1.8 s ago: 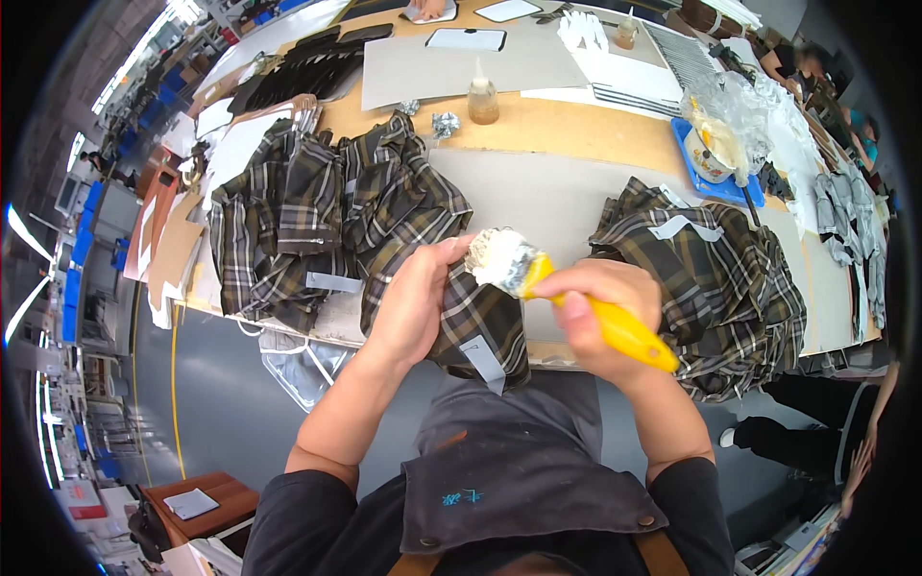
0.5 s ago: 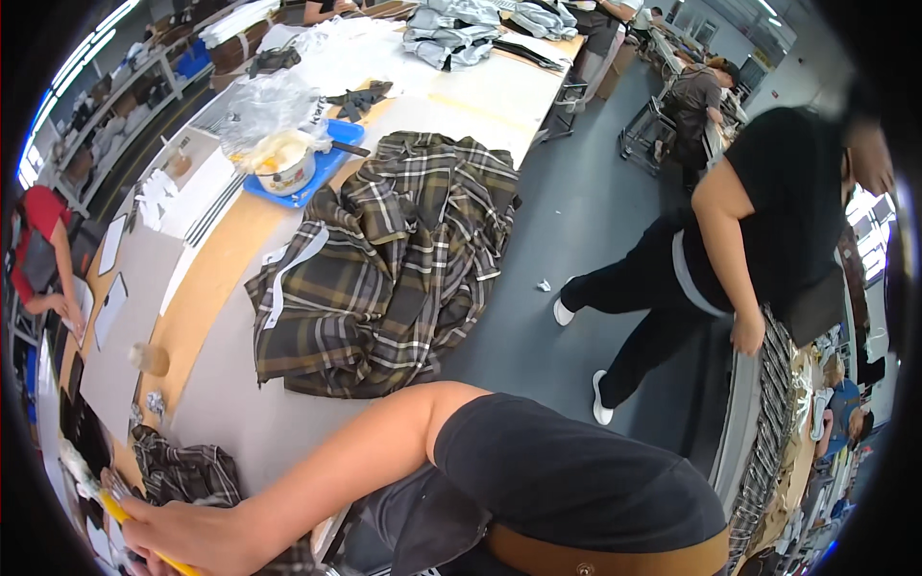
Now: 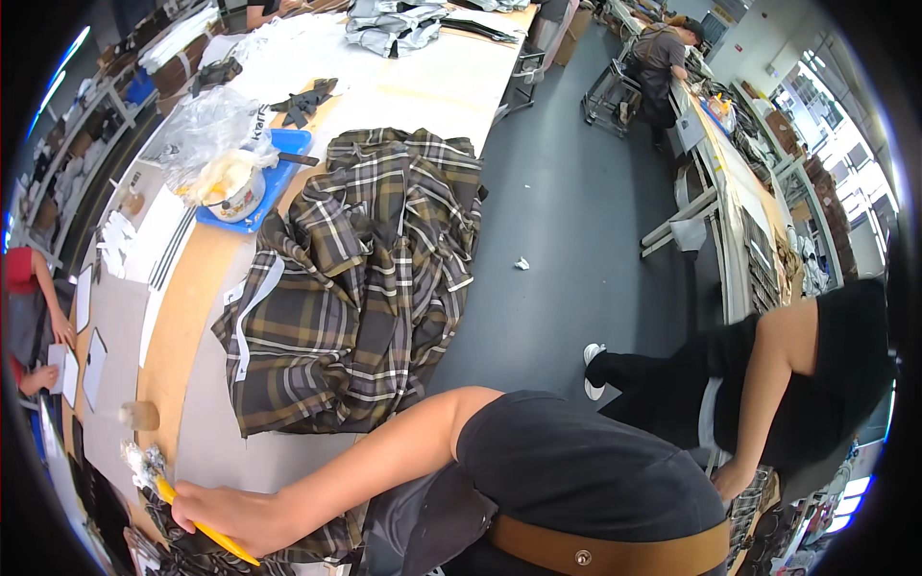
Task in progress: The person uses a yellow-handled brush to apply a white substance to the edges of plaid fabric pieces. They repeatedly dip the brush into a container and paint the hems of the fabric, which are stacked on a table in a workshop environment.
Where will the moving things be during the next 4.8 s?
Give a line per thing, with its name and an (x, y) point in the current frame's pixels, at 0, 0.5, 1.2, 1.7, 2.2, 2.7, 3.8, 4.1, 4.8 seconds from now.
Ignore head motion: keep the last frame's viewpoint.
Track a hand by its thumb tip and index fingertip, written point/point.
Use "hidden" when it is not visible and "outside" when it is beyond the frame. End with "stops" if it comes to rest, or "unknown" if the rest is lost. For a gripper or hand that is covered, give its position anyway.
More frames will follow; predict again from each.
yellow-handled brush: (180, 501) (198, 564) (220, 480) (223, 513) (227, 514) (240, 526) (234, 496) (290, 502) outside
plaid fabric piece with label: (295, 544) (339, 551) (288, 548) (280, 540) (281, 541) (288, 546) (265, 527) (277, 521) outside
left hand: outside outside (256, 555)/(239, 549) (240, 546)/(223, 532) (241, 553)/(226, 537) (242, 560)/(226, 540) (174, 523)/(144, 538) outside outside
right hand: (218, 543)/(195, 526) outside (245, 502)/(228, 490) (221, 516)/(222, 517) (220, 517)/(216, 517) (239, 528)/(234, 533) (235, 500)/(217, 485) (311, 518)/(296, 523) outside

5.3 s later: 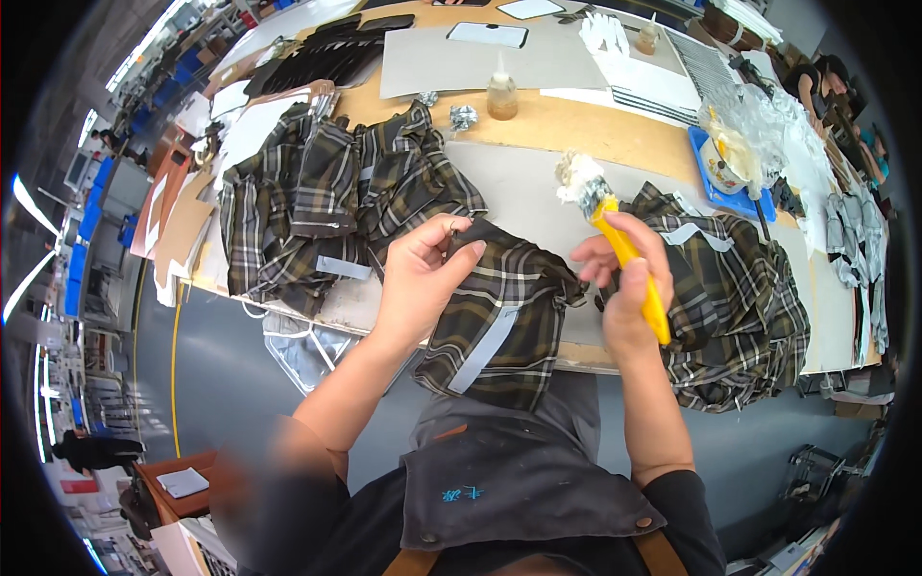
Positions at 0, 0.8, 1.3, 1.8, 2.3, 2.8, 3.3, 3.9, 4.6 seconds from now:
yellow-handled brush: (619, 242) (587, 244) (586, 266) (589, 264) (588, 277) (555, 251) (533, 294) (666, 294) (647, 273)
plaid fabric piece with label: (497, 314) (507, 314) (508, 318) (513, 322) (510, 322) (488, 323) (433, 333) (503, 319) (504, 316)
left hand: (478, 251)/(474, 228) (487, 252)/(487, 228) (474, 248)/(481, 230) (478, 257)/(490, 238) (469, 249)/(479, 234) (447, 266)/(474, 238) (407, 352)/(377, 292) (531, 265)/(541, 244) (521, 272)/(540, 238)
right hand: (639, 254)/(605, 220) (594, 226)/(568, 227) (586, 262)/(580, 242) (579, 258)/(574, 240) (584, 264)/(576, 256) (517, 275)/(529, 255) (458, 365)/(535, 310) (677, 306)/(657, 277) (631, 271)/(619, 265)

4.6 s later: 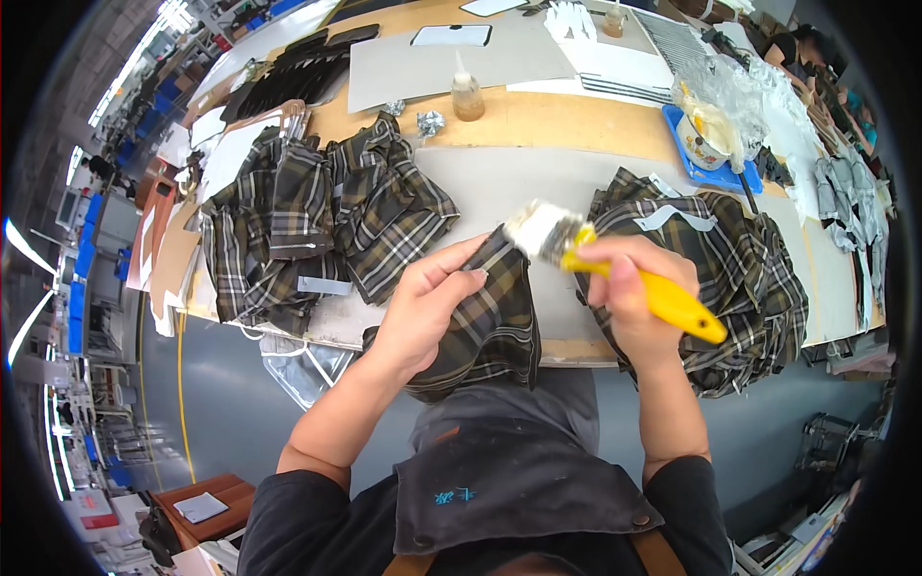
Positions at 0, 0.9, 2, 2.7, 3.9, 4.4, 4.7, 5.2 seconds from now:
yellow-handled brush: (608, 266) (593, 287) (748, 261) (643, 297) (516, 360) (515, 368) (552, 364) (563, 281)
plaid fabric piece with label: (478, 320) (477, 333) (684, 301) (695, 304) stops
plaid fabric piece with label: (392, 204) (392, 204) (388, 207) (462, 285) (466, 288) (464, 280) (471, 379) (483, 343)
left hand: (481, 277)/(501, 239) (460, 299)/(487, 258) (367, 178)/(351, 170) (480, 379)/(475, 361) (431, 382)/(433, 381) (470, 385)/(476, 375) (442, 388)/(423, 363) (441, 307)/(433, 282)
right hand: (591, 266)/(577, 260) (585, 275)/(564, 277) (708, 264)/(733, 263) (583, 324)/(627, 320) (501, 393)/(511, 380) (498, 391)/(511, 387) (507, 397)/(551, 402) (535, 291)/(541, 268)

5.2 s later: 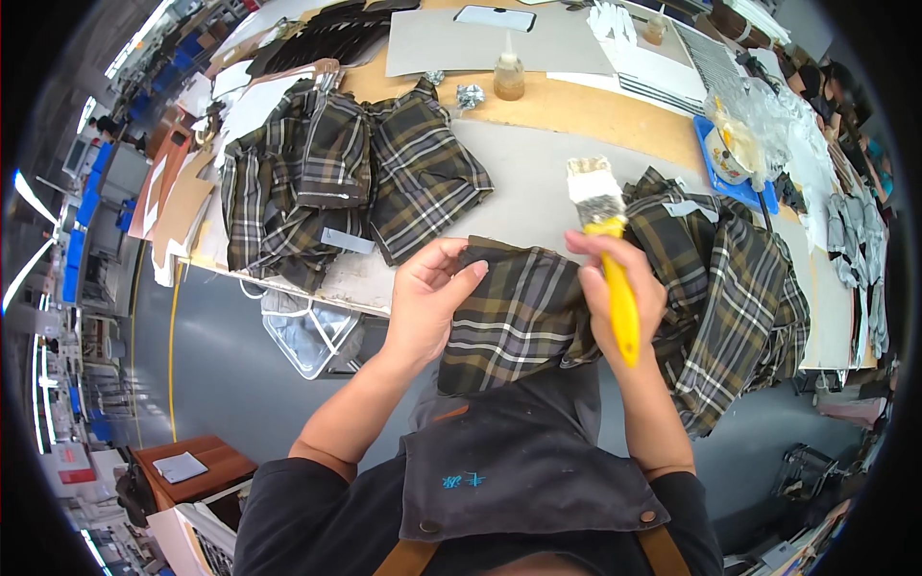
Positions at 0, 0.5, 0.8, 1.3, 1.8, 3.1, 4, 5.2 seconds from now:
yellow-handled brush: (611, 256) (580, 267) (603, 256) (598, 268) (618, 255) (608, 263) (728, 267) (764, 164)
plaid fabric piece with label: (516, 314) (516, 307) (522, 303) (523, 314) (524, 305) (529, 308) (564, 301) (575, 272)
left hand: (482, 271)/(476, 245) (494, 256)/(495, 227) (495, 261)/(497, 232) (497, 265)/(497, 243) (493, 259)/(496, 235) (497, 260)/(501, 239) (531, 236)/(544, 218) (536, 202)/(541, 190)
right hand: (582, 263)/(592, 241) (584, 251)/(559, 256) (589, 247)/(573, 249) (585, 243)/(574, 247) (597, 240)/(583, 244) (598, 261)/(593, 249) (759, 256)/(746, 258) (764, 153)/(762, 172)

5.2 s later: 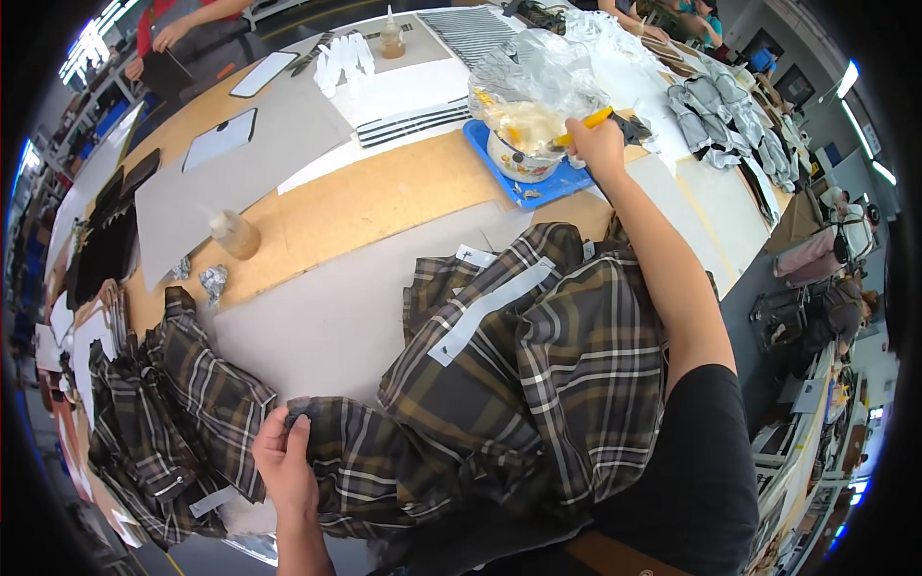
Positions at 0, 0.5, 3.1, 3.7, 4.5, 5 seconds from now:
yellow-handled brush: (573, 134) (573, 160) (557, 171) (578, 149) (380, 519) outside
plaid fabric piece with label: (382, 464) (387, 474) (372, 483) (349, 506) (318, 557) (341, 554)
left hand: (303, 420)/(300, 402) (306, 436)/(303, 417) (318, 427)/(319, 407) (294, 453)/(292, 431) (276, 538)/(254, 515) (296, 534)/(264, 507)
right hand: (568, 122)/(575, 144) (579, 152)/(580, 153) (568, 176)/(563, 162) (584, 143)/(574, 141) (428, 547)/(388, 497) outside/(357, 569)

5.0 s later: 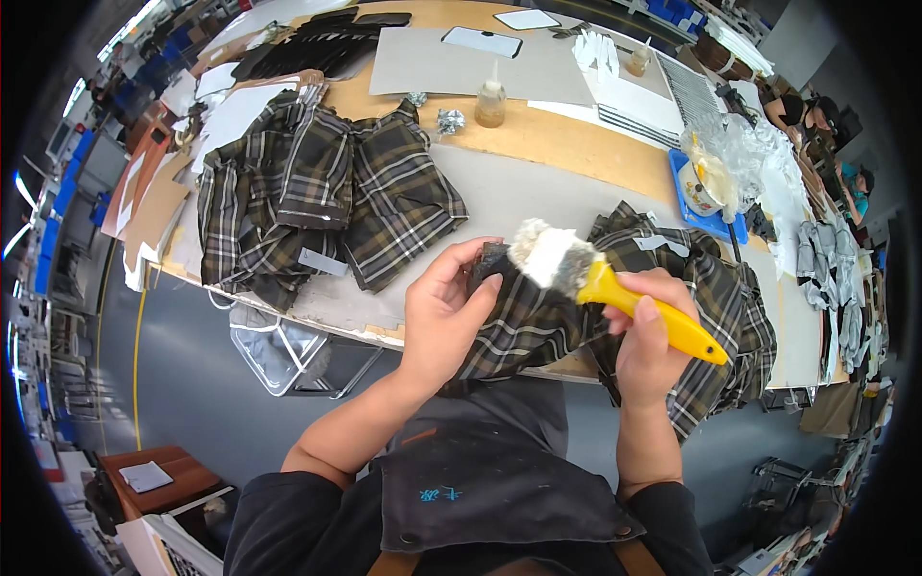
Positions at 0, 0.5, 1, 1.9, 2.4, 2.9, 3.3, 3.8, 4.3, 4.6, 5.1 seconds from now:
yellow-handled brush: (612, 291) (611, 289) (606, 290) (468, 274) (552, 290) (579, 284) (611, 275) (600, 270) (601, 273) (608, 261) (613, 283)
plaid fabric piece with label: (526, 320) (525, 319) (520, 320) (418, 330) (441, 321) (435, 395) (484, 322) stops
left hand: (498, 282)/(497, 241) (497, 283)/(496, 238) (486, 279)/(486, 240) (399, 327)/(341, 237) (415, 354)/(362, 296) (462, 333)/(445, 303) (492, 277)/(490, 246) stops
right hand: (634, 302)/(619, 278) (627, 296)/(620, 274) (613, 291)/(607, 275) (395, 356)/(442, 317) (462, 343)/(534, 316) (482, 359)/(570, 321) (637, 289)/(611, 263) (623, 263)/(584, 262) (629, 258)/(590, 262) (626, 246)/(591, 250) (619, 284)/(613, 273)

